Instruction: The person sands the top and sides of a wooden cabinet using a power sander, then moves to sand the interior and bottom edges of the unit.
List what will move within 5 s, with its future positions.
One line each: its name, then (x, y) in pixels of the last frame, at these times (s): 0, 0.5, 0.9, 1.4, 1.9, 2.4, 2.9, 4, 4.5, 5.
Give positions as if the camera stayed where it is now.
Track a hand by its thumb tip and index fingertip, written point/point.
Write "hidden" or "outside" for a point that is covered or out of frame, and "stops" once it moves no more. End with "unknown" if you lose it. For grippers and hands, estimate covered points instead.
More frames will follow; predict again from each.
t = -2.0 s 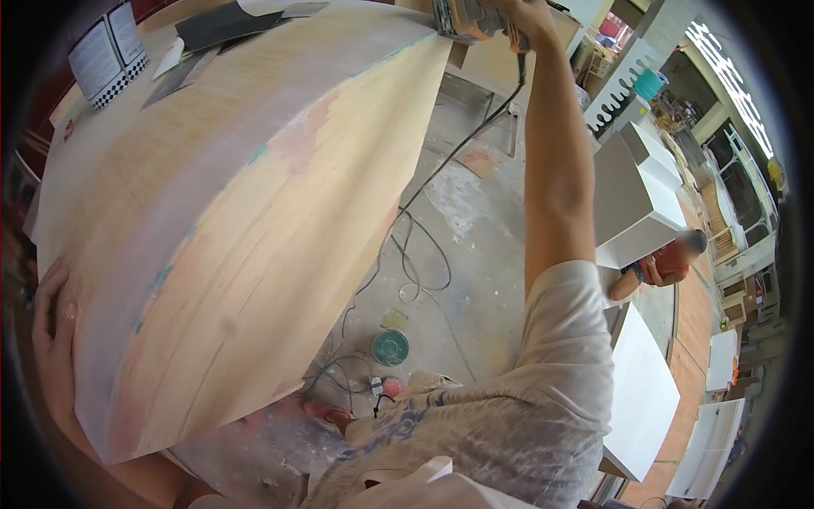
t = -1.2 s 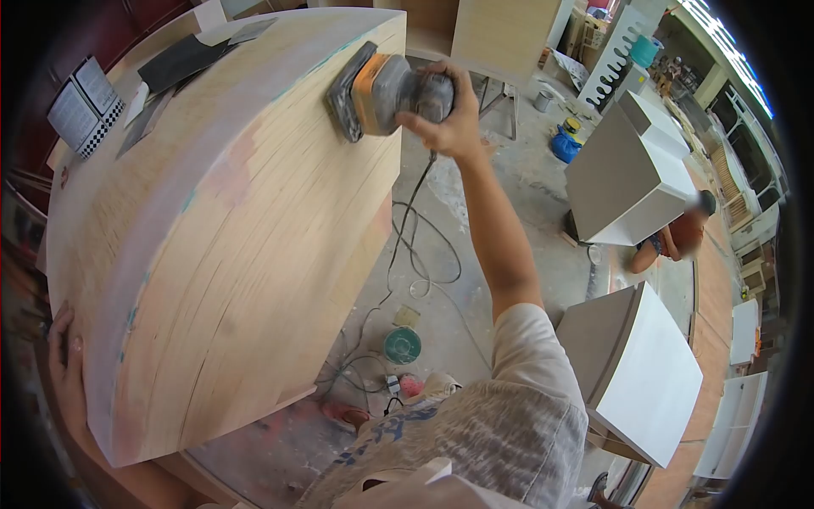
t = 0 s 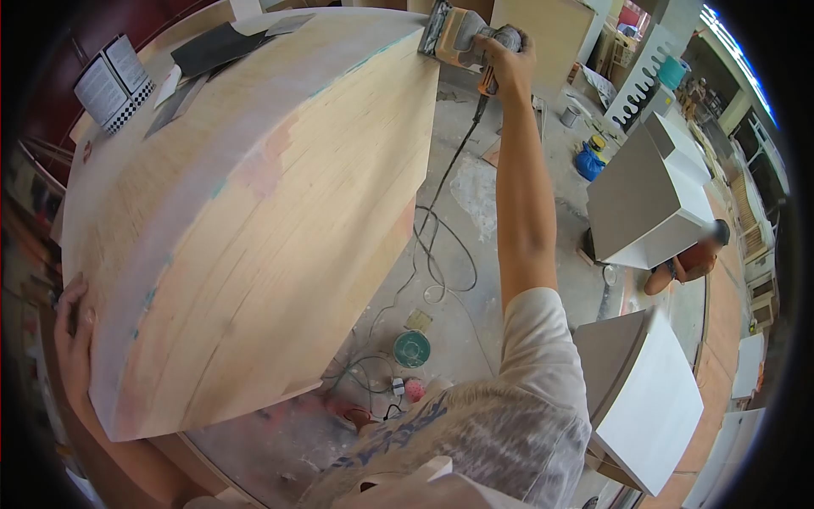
grey and orange power sander: (466, 38) (317, 172) (292, 200) (336, 112) (274, 244) (285, 138) (290, 202) (263, 226) (249, 289) (262, 341)
left hand: (85, 307)/(83, 285) (87, 298)/(85, 277) (85, 300)/(84, 280) (87, 299)/(84, 277) (86, 298)/(84, 278) (89, 297)/(89, 275) (82, 298)/(80, 282) (667, 501)/(691, 497) (380, 390)/(312, 387) (355, 328)/(243, 350)
right hand: (479, 34)/(504, 28) (340, 203)/(378, 140) (328, 227)/(338, 181) (359, 127)/(414, 59) (307, 272)/(320, 221) (313, 163)/(393, 80) (337, 245)/(317, 238) (282, 258)/(252, 205) (285, 312)/(235, 345) (310, 342)/(271, 327)

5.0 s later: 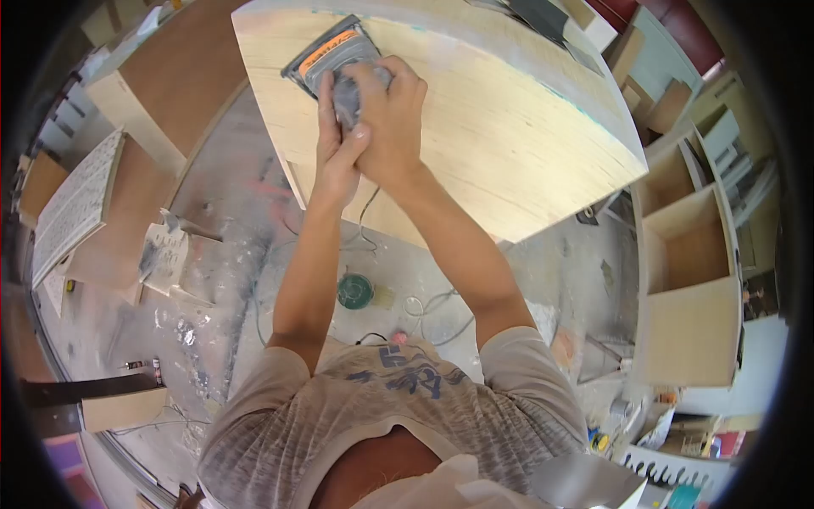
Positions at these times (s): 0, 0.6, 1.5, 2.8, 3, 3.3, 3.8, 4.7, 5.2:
grey and orange power sander: (341, 71) (396, 76) (372, 48) (414, 77) (427, 63) (406, 35) (442, 37) (402, 58) (302, 40)
left hand: (362, 119)/(330, 74) (413, 125)/(357, 69) (384, 66)/(322, 33) (419, 103)/(370, 67) (428, 88)/(380, 48) (413, 56)/(342, 11) (444, 62)/(393, 11) (407, 87)/(360, 54) (313, 51)/(253, 31)
right hand: (346, 109)/(352, 68) (403, 138)/(404, 82) (612, 106)/(629, 99) (613, 104)/(629, 102) (613, 104)/(628, 100) (615, 104)/(629, 100) (614, 101)/(628, 99) (615, 108)/(630, 105) (616, 108)/(630, 104)

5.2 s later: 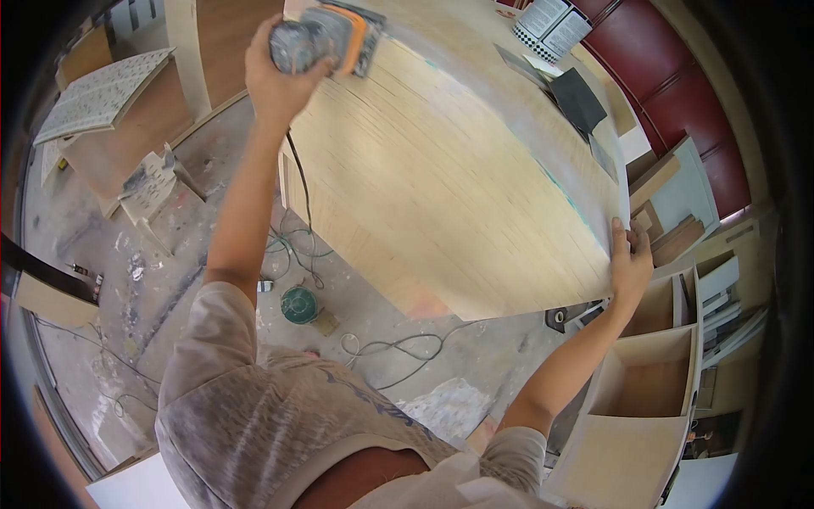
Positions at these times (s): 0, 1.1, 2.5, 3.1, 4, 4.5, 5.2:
grey and orange power sander: (327, 41) (370, 60) (310, 39) (296, 52) (275, 11) (274, 21) (273, 7)
left hand: (333, 55)/(287, 14) (373, 82)/(331, 34) (310, 60)/(273, 20) (299, 74)/(265, 38) (282, 21)/outside (278, 33)/(240, 6) (277, 17)/outside
right hand: (617, 219)/(634, 221) (616, 216)/(635, 222) (618, 224)/(637, 229) (626, 234)/(639, 240) stops

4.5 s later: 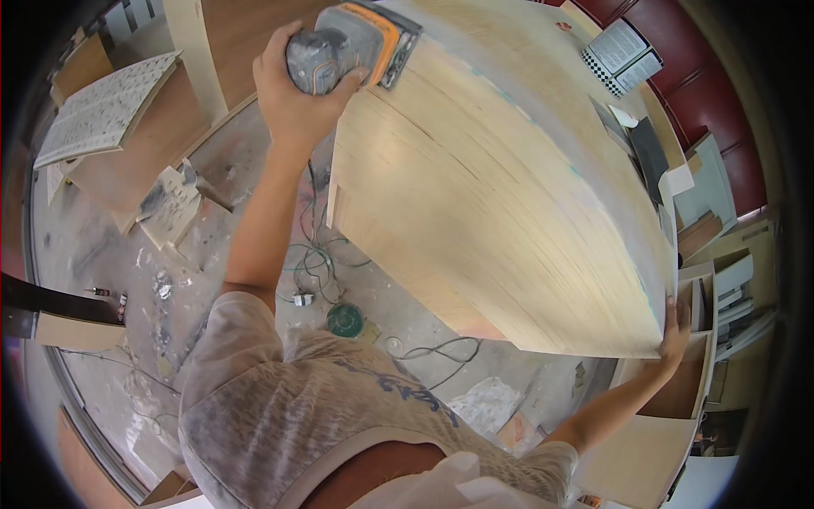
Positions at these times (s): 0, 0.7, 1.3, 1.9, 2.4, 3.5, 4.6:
grey and orange power sander: (351, 48) (353, 29) (478, 151) (579, 282) (639, 344) (608, 155) (659, 271)
left hand: (357, 65)/(298, 21) (358, 44)/outside (452, 185)/(462, 147) (557, 331)/(593, 308) (598, 377)/(620, 304) (381, 3)/outside (362, 2)/(394, 8)
right hand: (673, 297)/(681, 294) (673, 296)/(678, 295) (676, 295)/(685, 294) (486, 297)/(570, 304) (560, 349)/(629, 367) (629, 139)/(653, 105) (678, 238)/(688, 246)

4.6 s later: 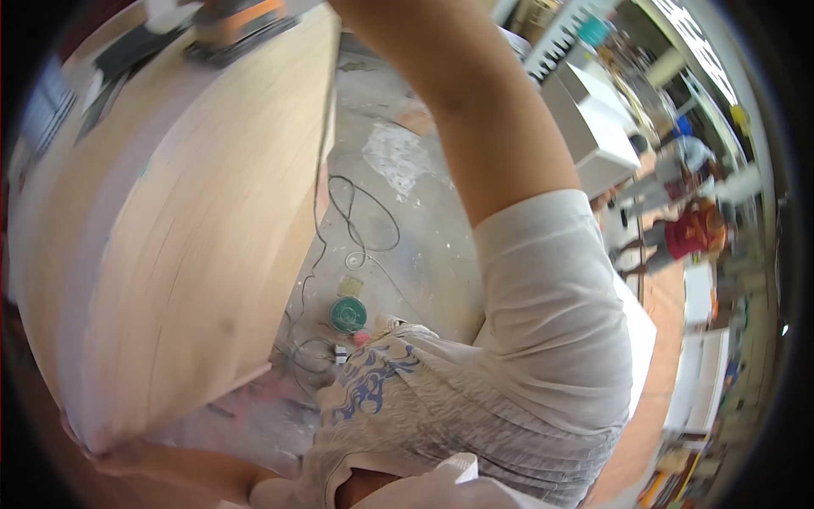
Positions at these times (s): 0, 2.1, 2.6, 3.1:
grey and orange power sander: (238, 25) hidden hidden (104, 142)

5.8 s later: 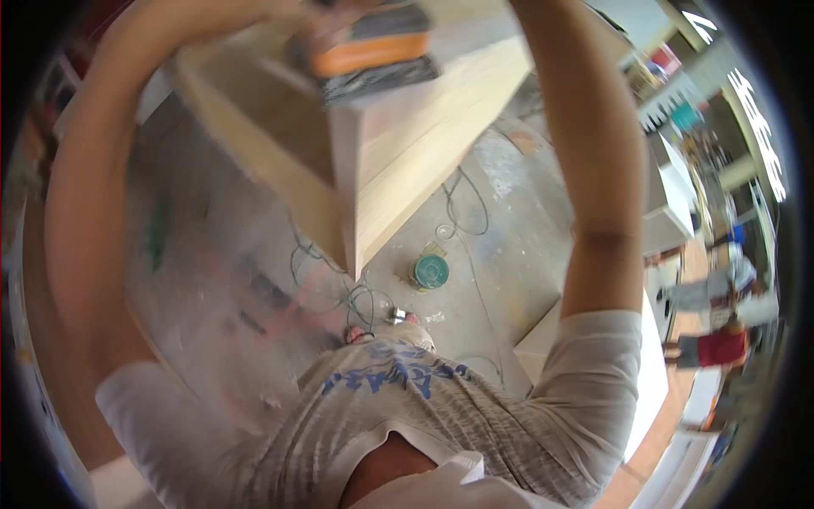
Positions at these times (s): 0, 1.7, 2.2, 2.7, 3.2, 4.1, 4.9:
grey and orange power sander: (371, 48) (358, 25) (463, 4) (475, 10) (456, 18) (516, 22) (522, 27)
left hand: (309, 26)/outside (378, 1)/outside (485, 0)/outside outside outside (531, 11)/outside (531, 16)/outside
right hand: (346, 23)/outside (502, 269)/(502, 258) (474, 258)/(469, 247) (513, 244)/(508, 236) (506, 219)/(501, 211) (523, 189)/(519, 184) (525, 203)/(518, 196)

